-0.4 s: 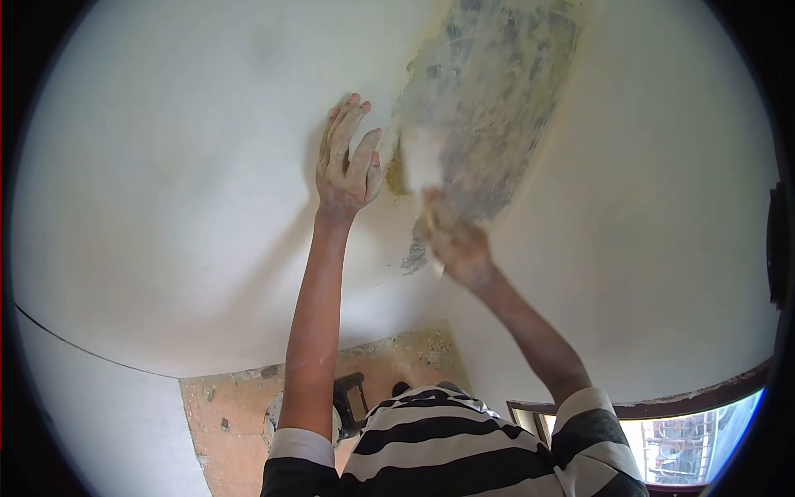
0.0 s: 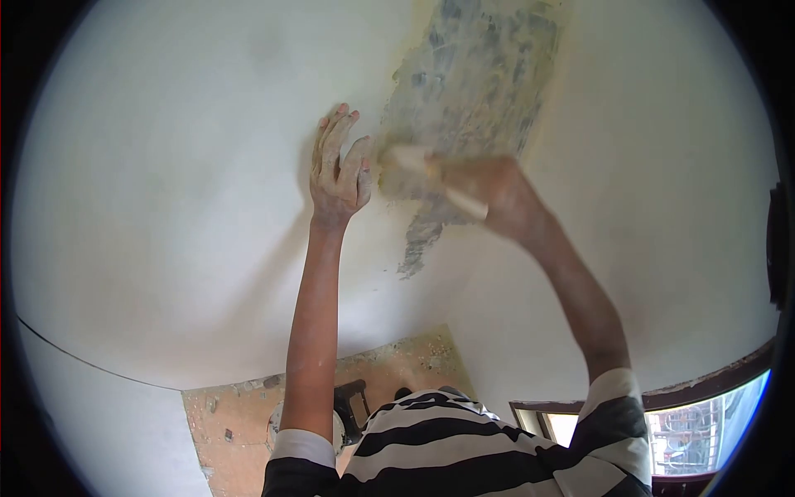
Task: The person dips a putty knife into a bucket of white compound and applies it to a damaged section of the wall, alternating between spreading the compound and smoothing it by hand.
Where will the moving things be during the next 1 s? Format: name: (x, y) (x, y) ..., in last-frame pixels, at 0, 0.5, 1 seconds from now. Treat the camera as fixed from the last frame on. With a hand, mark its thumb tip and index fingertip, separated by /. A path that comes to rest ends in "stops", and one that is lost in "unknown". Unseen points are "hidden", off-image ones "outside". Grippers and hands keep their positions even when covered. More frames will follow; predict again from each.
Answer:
wide paintbrush with pale handle: (434, 175) (418, 146) (471, 33)
right hand: (449, 189)/(432, 179) (433, 188)/(424, 178) (475, 68)/(463, 40)

